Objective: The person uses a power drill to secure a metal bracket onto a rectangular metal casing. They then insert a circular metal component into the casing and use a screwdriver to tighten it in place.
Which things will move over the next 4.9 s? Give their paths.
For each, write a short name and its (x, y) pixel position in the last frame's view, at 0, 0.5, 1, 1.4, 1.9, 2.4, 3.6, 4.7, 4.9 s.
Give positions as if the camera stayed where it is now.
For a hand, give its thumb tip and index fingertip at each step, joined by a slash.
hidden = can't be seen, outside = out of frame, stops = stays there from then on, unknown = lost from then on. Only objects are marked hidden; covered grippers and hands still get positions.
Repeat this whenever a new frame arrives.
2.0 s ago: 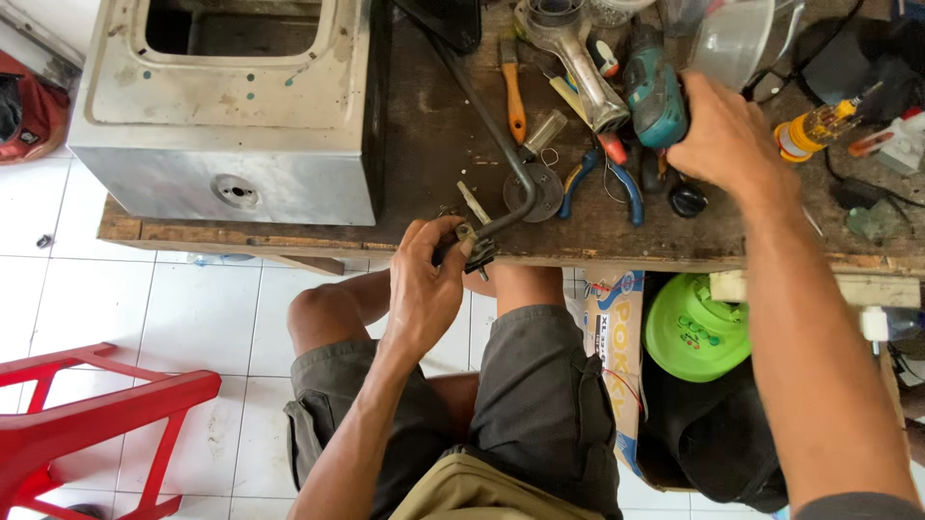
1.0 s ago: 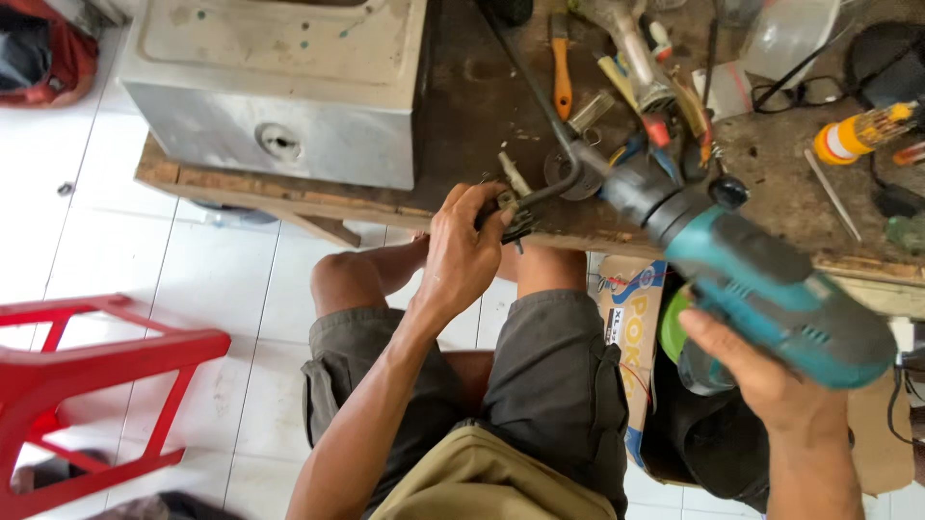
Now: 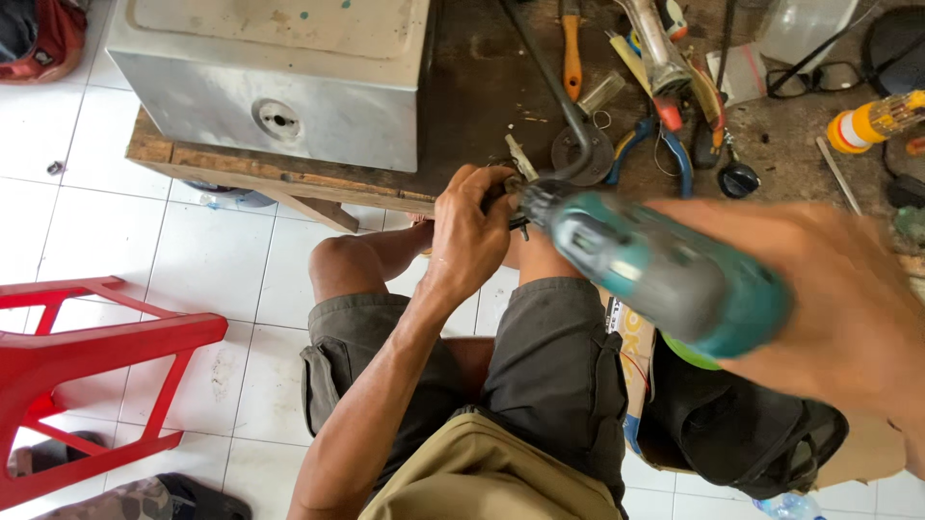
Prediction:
teal cordless power drill: (658, 267) (636, 237) (635, 256) (729, 292) (736, 310) (732, 292) (733, 283) (743, 281) (750, 271)
metal valve bracket with bent pipe: (516, 195) (507, 190) (514, 190) (522, 187) (524, 189) (526, 187) (533, 184) stops
left hand: (510, 205)/(517, 184) (500, 213)/(515, 187) (502, 209)/(516, 180) (527, 222)/(522, 174) (531, 220)/(526, 172) (528, 220)/(534, 175) (531, 219)/(537, 165) (551, 211)/(537, 165) (553, 213)/(541, 171)
right hand: (687, 318)/(631, 225) (690, 301)/(621, 232) (693, 322)/(616, 229) (688, 343)/(704, 286) (683, 354)/(703, 293) (686, 335)/(700, 300) (706, 347)/(701, 248) (694, 340)/(700, 267) (689, 322)/(712, 294)

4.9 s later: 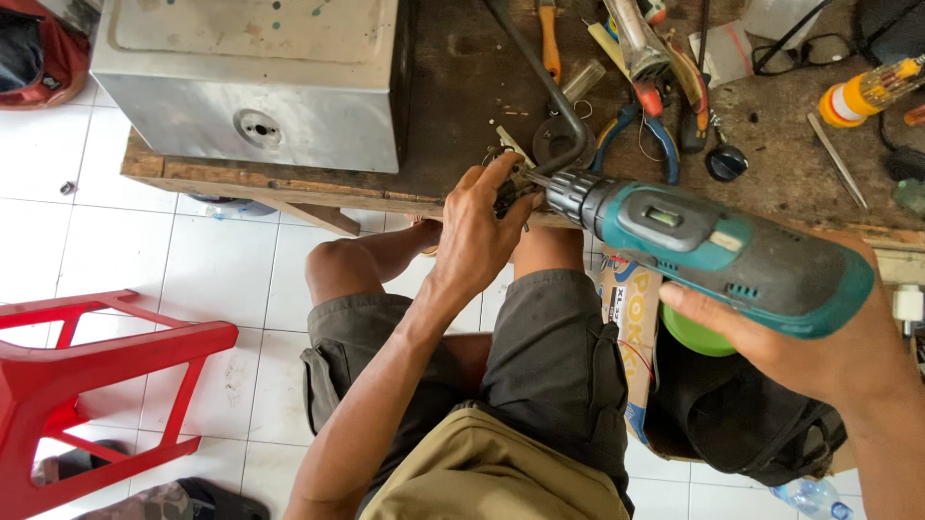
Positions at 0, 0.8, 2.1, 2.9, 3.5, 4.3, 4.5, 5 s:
teal cordless power drill: (723, 253) (682, 249) (730, 60) (721, 75) stops
metal valve bracket with bent pipe: (516, 178) (523, 168) (457, 183) (493, 179) (489, 211) (490, 229) (499, 234) (503, 249)
left hand: (536, 205)/(522, 164) (535, 206)/(531, 165) (435, 201)/(424, 171) (476, 194)/(469, 171) (475, 226)/(501, 245) (443, 227)/(438, 216) (453, 228)/(446, 221) (456, 247)/(445, 237)
right hand: (672, 307)/(695, 277) (660, 306)/(652, 208) (716, 116)/(736, 39) (494, 244)/(510, 171) (490, 247)/(513, 187) (510, 254)/(520, 202) (537, 237)/(528, 210) (547, 242)/(518, 228)

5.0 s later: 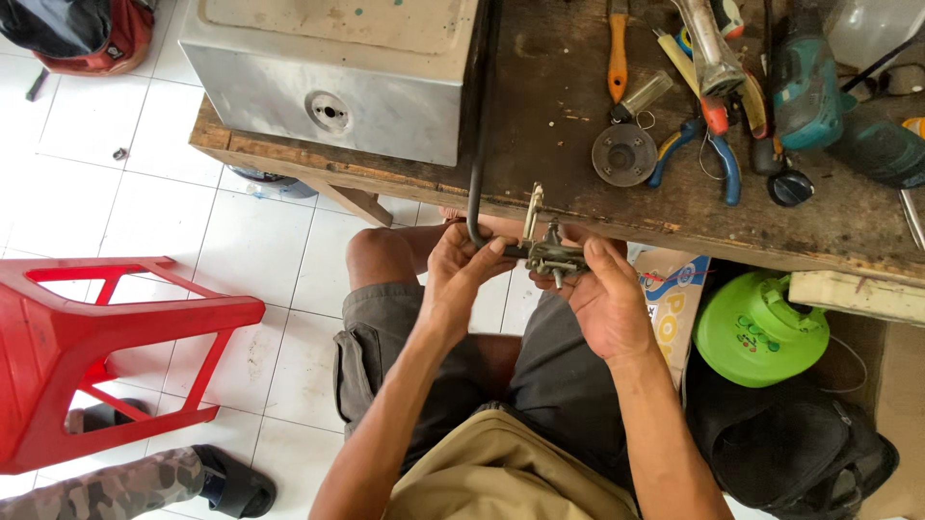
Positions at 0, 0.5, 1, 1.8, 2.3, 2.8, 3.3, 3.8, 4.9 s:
metal valve bracket with bent pipe: (549, 253) (562, 251) (605, 276) (663, 364) (520, 207) (448, 127) (438, 167) (450, 112) outside
rectangular metal stove casing: (332, 64) (332, 64) (371, 62) (384, 53) (395, 37) (403, 22) outside hidden hidden
left hand: (503, 247)/(492, 236) (306, 136)/(313, 133) (317, 128)/(329, 129) (350, 113)/(369, 109) (367, 98)/(379, 101) (366, 79)/(383, 86) outside outside outside
right hand: (595, 251)/(565, 234) (602, 250)/(578, 234) (657, 277)/(618, 258) (721, 363)/(669, 346) (555, 188)/(531, 206) (474, 109)/(449, 128) (464, 163)/(460, 181) (483, 106)/(472, 123) outside/(466, 24)

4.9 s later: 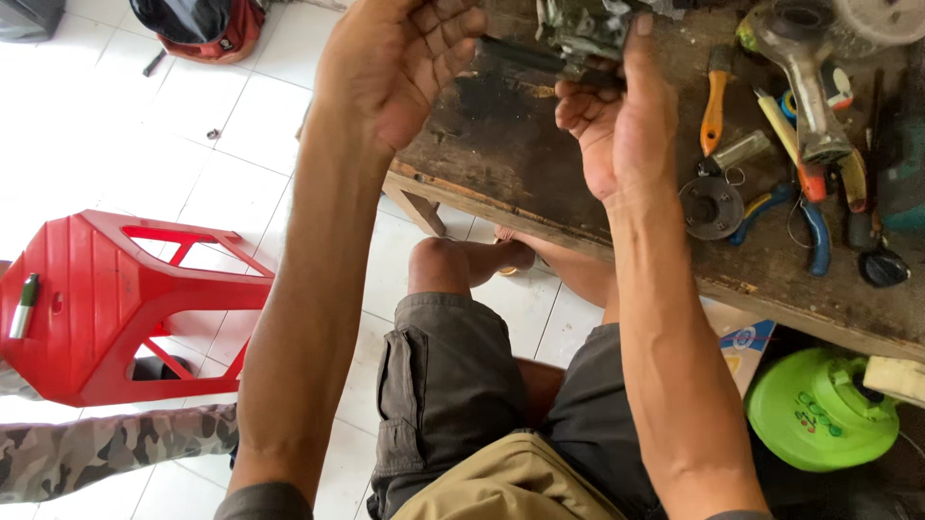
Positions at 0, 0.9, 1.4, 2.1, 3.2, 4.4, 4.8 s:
metal valve bracket with bent pipe: (585, 40) (508, 68) (503, 112) (525, 158) (527, 152) (534, 160) (535, 165)
rectangular metal stove casing: hidden (513, 59) (517, 74) (532, 93) (535, 95) (539, 92) (532, 83)
left hand: outside (464, 101)/(482, 113) (481, 136)/(474, 123) (506, 178)/(496, 165) (510, 179)/(494, 157) (518, 182)/(504, 158) (518, 200)/(505, 179)
right hand: (647, 34)/(586, 67) (546, 100)/(551, 84) (541, 169)/(548, 145) (598, 166)/(562, 148) (607, 159)/(567, 149) (600, 168)/(585, 161) (594, 169)/(571, 188)

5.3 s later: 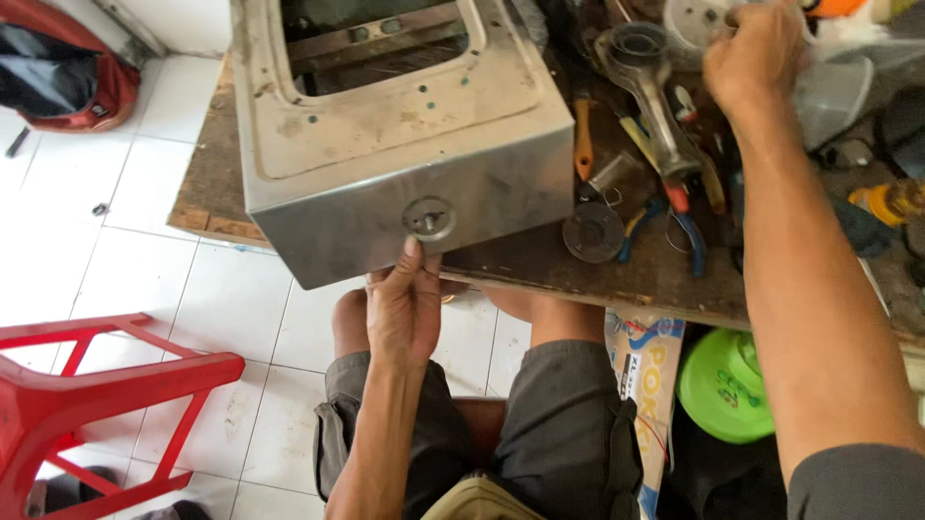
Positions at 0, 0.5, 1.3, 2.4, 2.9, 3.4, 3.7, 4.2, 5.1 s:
metal valve bracket with bent pipe: (429, 221) (442, 213) (447, 206) (445, 209) (445, 204) (449, 207) (449, 209) stops
rectangular metal stove casing: (405, 130) (417, 131) (423, 144) (415, 143) (414, 137) (422, 143) (422, 145) (418, 138) (416, 126)
small screw: hidden hidden (451, 218) (454, 216) (456, 213) (458, 210) (458, 211) (461, 212) (464, 205)
left hand: (415, 247)/(405, 228) (426, 243)/(403, 213) (433, 233)/(413, 214) (430, 234)/(409, 217) (431, 233)/(409, 217) (431, 235)/(405, 215) stops
right hand: (713, 16)/(718, 14) (720, 11)/(722, 10) (446, 222)/(449, 223) (456, 218)/(460, 228) (460, 222)/(460, 223) (462, 217)/(466, 222) (457, 215)/(465, 221) (466, 215)/(474, 220) unknown

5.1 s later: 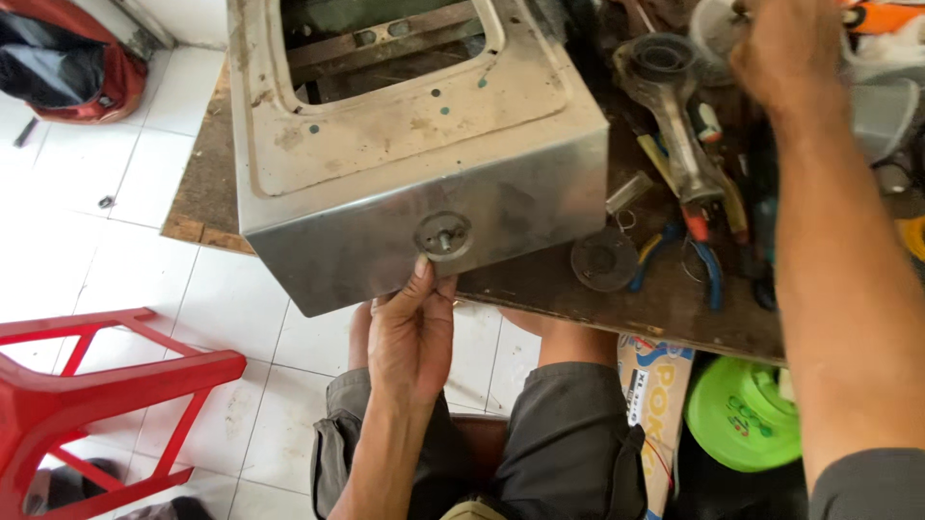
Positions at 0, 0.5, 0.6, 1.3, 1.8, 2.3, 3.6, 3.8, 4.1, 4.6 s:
rectangular metal stove casing: (412, 144) (428, 156) (423, 159) (413, 145) (416, 150) (413, 163) (414, 171) (414, 169) (411, 173) (405, 164)

